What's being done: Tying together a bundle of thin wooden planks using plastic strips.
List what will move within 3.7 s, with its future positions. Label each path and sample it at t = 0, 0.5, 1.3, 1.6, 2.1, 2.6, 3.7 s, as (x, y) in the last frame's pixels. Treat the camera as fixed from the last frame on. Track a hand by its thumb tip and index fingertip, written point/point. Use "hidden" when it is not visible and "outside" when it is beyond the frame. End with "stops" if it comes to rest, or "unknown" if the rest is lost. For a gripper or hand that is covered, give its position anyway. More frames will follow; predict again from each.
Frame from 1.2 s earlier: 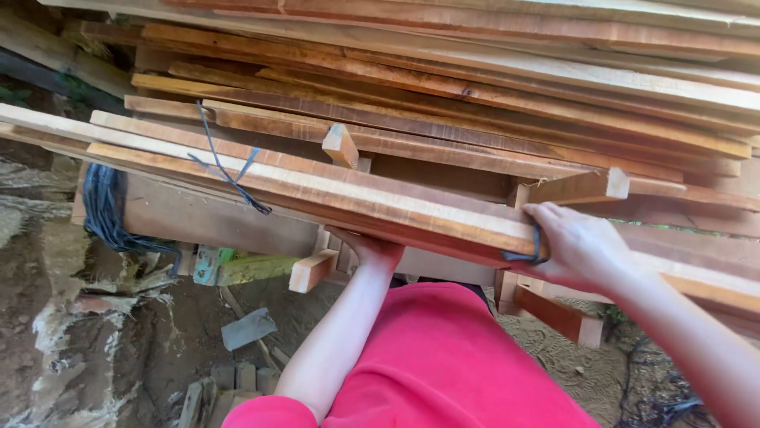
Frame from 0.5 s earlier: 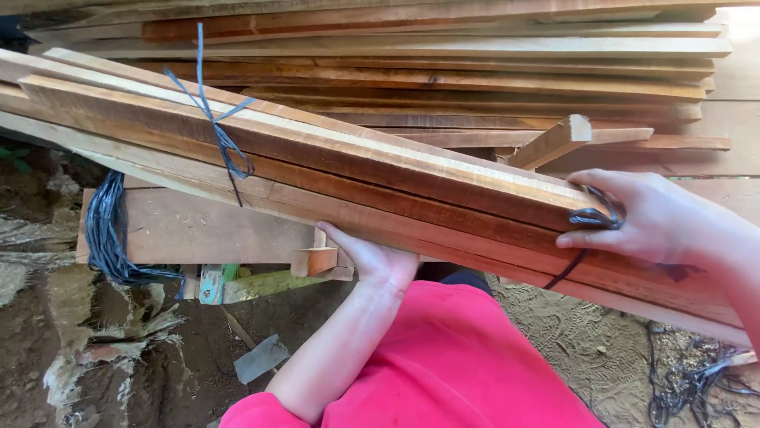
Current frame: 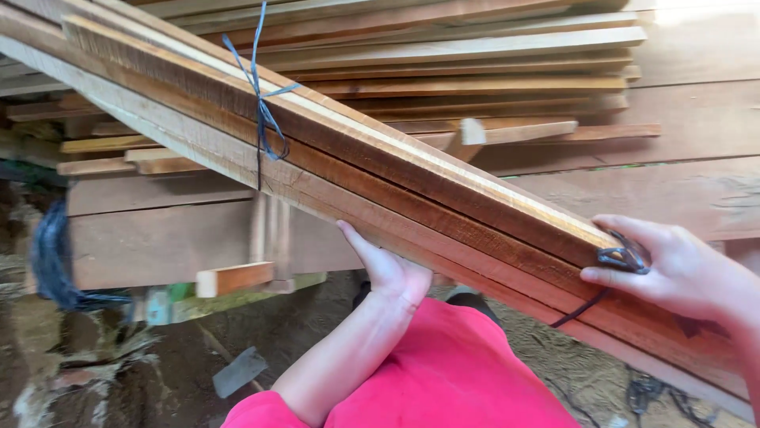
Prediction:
tied bundle of thin wooden planks: (416, 214) (603, 183) (724, 207) outside outside outside outside
left hand: (338, 226)/(386, 197) (538, 174)/(561, 173) (715, 144)/(658, 168) outside/(703, 149) outside/(736, 123) outside/(744, 89) outside
right hand: (594, 277)/(602, 225) outside outside outside outside outside outside

